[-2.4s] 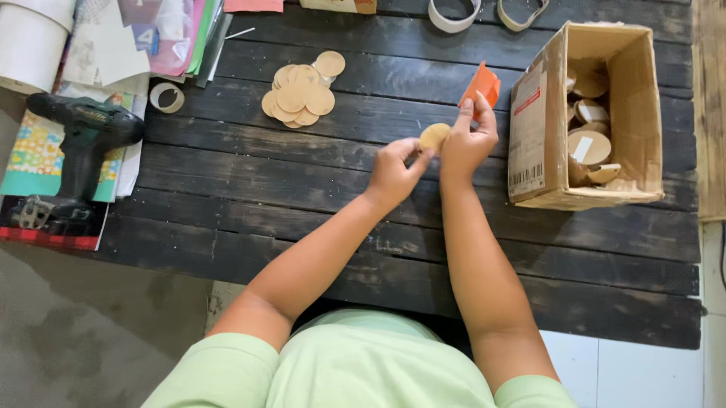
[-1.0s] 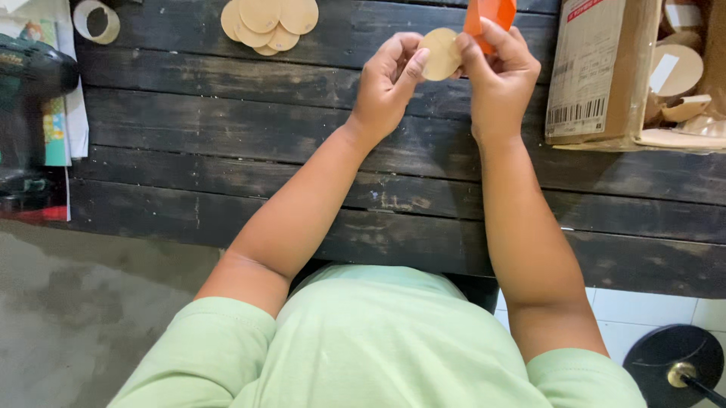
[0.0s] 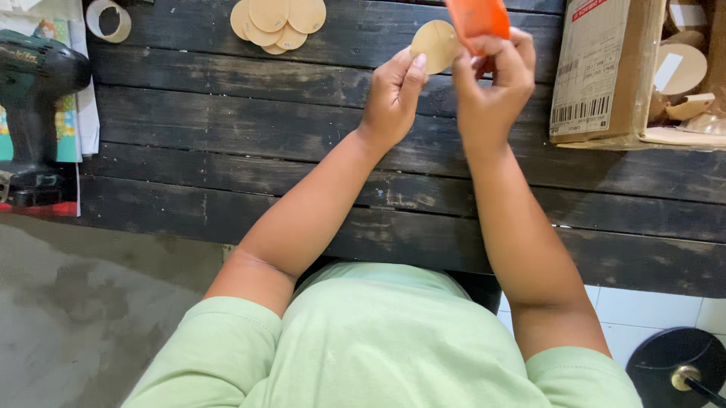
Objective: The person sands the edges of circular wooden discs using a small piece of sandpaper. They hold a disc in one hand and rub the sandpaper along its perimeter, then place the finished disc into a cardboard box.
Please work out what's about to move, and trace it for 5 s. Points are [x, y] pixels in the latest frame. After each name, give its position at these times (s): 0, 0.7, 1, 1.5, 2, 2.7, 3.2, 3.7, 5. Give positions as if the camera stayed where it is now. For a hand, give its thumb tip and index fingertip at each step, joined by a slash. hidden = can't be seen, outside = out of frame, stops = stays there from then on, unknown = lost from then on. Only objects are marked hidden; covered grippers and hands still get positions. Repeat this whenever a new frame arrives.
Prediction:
orange folded sandpaper: [479, 19] [438, 33] [457, 25] [459, 18] [468, 16] [434, 30] [438, 27] [439, 25] [471, 7]
round wooden disc: [434, 46] [414, 41] [426, 39] [428, 43] [433, 46] [415, 49] [418, 48] [420, 51] [438, 49]
left hand: [421, 61]/[421, 86] [413, 57]/[422, 76] [419, 59]/[433, 68] [420, 59]/[430, 71] [421, 61]/[428, 79] [416, 56]/[433, 69] [420, 59]/[438, 61] [422, 58]/[442, 55] [424, 57]/[428, 81]
right hand: [464, 52]/[466, 54] [436, 66]/[428, 45] [453, 58]/[447, 32] [452, 60]/[447, 29] [459, 47]/[452, 26] [432, 63]/[421, 44] [433, 60]/[424, 41] [436, 57]/[424, 43] [462, 43]/[451, 38]

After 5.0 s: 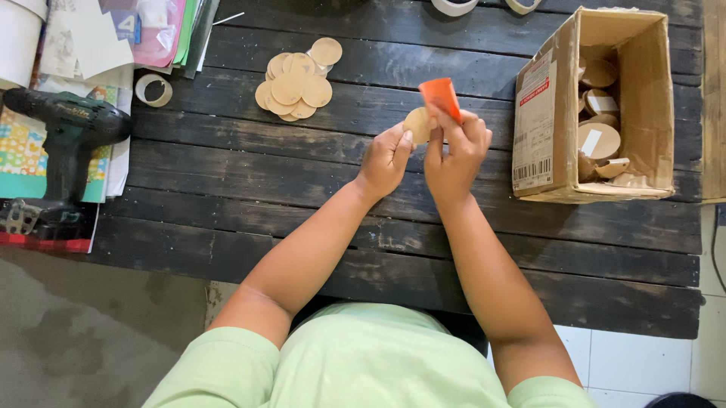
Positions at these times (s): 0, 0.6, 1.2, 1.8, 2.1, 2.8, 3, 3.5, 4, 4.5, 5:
orange folded sandpaper: [441, 97] [420, 101] [411, 111] [439, 101] [428, 101] [436, 101] [413, 110] [413, 111] [430, 100] stops
round wooden disc: [419, 125] [414, 125] [394, 118] [407, 116] [406, 117] [413, 120] [398, 121] [396, 121] [410, 120] [414, 123] [415, 126]
left hand: [408, 130]/[412, 148] [407, 130]/[415, 146] [395, 118]/[402, 137] [396, 124]/[402, 143] [399, 124]/[403, 143] [404, 129]/[408, 146] [400, 127]/[404, 145] [399, 124]/[405, 142] [400, 127]/[407, 145] [406, 127]/[411, 145] [403, 132]/[409, 147]
right hand: [436, 121]/[428, 117] [432, 125]/[419, 127] [409, 136]/[403, 135] [433, 130]/[426, 118] [429, 124]/[415, 114] [432, 124]/[422, 119] [410, 134]/[403, 130] [410, 135]/[403, 129] [428, 128]/[420, 124] [431, 120]/[423, 115] [432, 122]/[421, 120]

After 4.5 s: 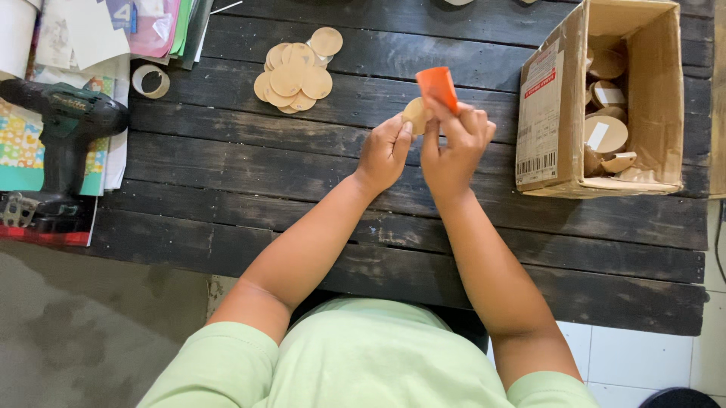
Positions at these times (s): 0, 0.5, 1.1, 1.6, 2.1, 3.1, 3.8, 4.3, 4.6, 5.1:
orange folded sandpaper: [438, 87] [434, 88] [418, 94] [427, 89] [440, 86] [438, 91] [425, 94] [444, 88] [414, 96] [410, 96]
round wooden disc: [416, 116] [418, 119] [414, 120] [419, 120] [420, 119] [409, 108] [405, 110] [415, 114] [398, 114] hidden
right hand: [433, 113]/[426, 107] [434, 115]/[424, 113] [429, 120]/[417, 129] [439, 118]/[425, 119] [442, 112]/[427, 109] [430, 117]/[426, 104] [421, 123]/[414, 118] [438, 115]/[430, 100] [415, 127]/[406, 121] [412, 123]/[403, 123]

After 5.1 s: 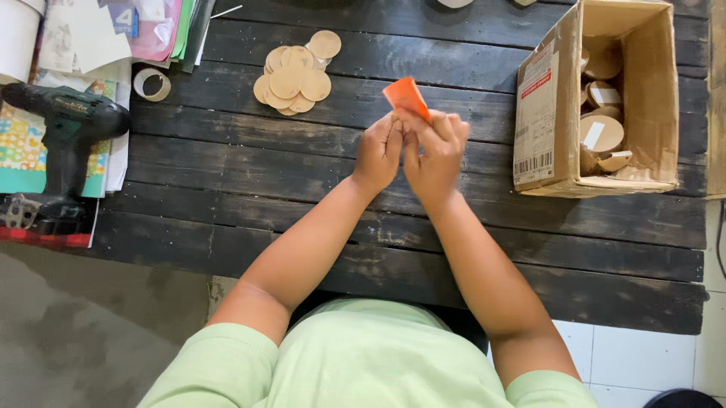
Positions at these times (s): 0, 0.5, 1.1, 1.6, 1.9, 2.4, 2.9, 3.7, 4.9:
orange folded sandpaper: [406, 97] [397, 98] [405, 94] [403, 97] [422, 88] [421, 93] [424, 92] [464, 88] [466, 112]
round wooden disc: hidden hidden hidden hidden [410, 117] [403, 112] [406, 115] [339, 69] [301, 73]
left hand: [398, 120]/[404, 137] [401, 124]/[409, 138] [402, 121]/[408, 139] [401, 124]/[407, 139] [398, 124]/[404, 137] [392, 119]/[398, 138] [396, 123]/[401, 140] [332, 91]/[345, 109] [617, 114]/[623, 100]
right hand: [408, 124]/[400, 124] [408, 121]/[394, 119] [416, 123]/[408, 126] [414, 125]/[405, 128] [429, 124]/[421, 122] [422, 124]/[411, 117] [430, 121]/[416, 117] [457, 107]/[455, 95] [482, 143]/[473, 147]

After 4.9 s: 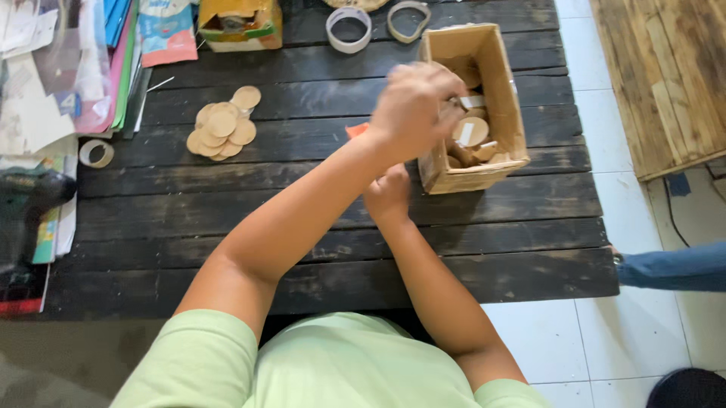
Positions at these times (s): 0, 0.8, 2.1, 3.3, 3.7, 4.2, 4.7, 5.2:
orange folded sandpaper: [357, 130] hidden [355, 109] [350, 107] [335, 116] [312, 124] [327, 117] [326, 115]
round wooden disc: [471, 131] [484, 88] [325, 151] [325, 138] [314, 137] [312, 142] [324, 147] [328, 149]
left hand: [462, 110]/[464, 99] [476, 78]/[483, 80] [326, 150]/[331, 153] [317, 144]/[327, 161] [303, 143]/[312, 162] [303, 145]/[320, 147] [315, 151]/[327, 154] [317, 152]/[330, 146]
right hand: [378, 154]/[371, 158] [376, 160]/[368, 157] [356, 127]/[353, 119] [336, 133]/[348, 119] [330, 134]/[336, 136] [313, 139]/[312, 127] [326, 133]/[322, 132] [328, 130]/[325, 135]

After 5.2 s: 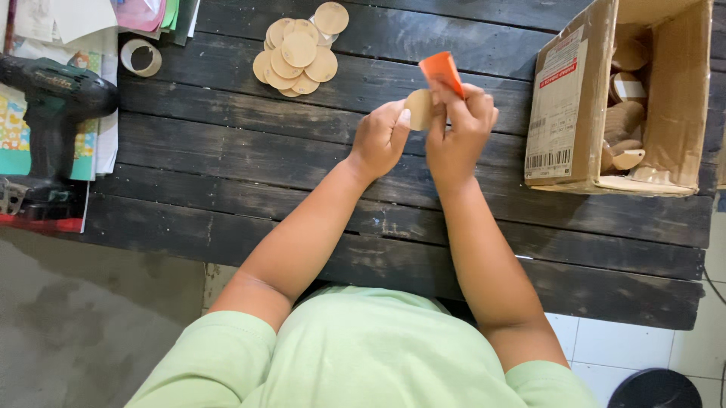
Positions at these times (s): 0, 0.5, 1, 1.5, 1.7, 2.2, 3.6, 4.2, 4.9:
orange folded sandpaper: [442, 73] [422, 77] [440, 75] [438, 75] [412, 83] [410, 89] [433, 80] [425, 83] [432, 77]
round wooden disc: [419, 110] [413, 106] [416, 107] [414, 106] [400, 104] [391, 96] [401, 88] [397, 88] [408, 93]
left hand: [404, 112]/[417, 105] [407, 107]/[408, 119] [407, 110]/[404, 126] [406, 108]/[406, 126] [401, 109]/[407, 120] [393, 103]/[398, 116] [389, 100]/[394, 116] [392, 97]/[396, 116] [396, 102]/[401, 117]
right hand: [439, 93]/[432, 98] [422, 100]/[414, 101] [436, 95]/[428, 92] [432, 97]/[425, 91] [407, 105]/[400, 105] [403, 114]/[396, 103] [423, 105]/[417, 90] [415, 110]/[408, 96] [423, 106]/[420, 88]

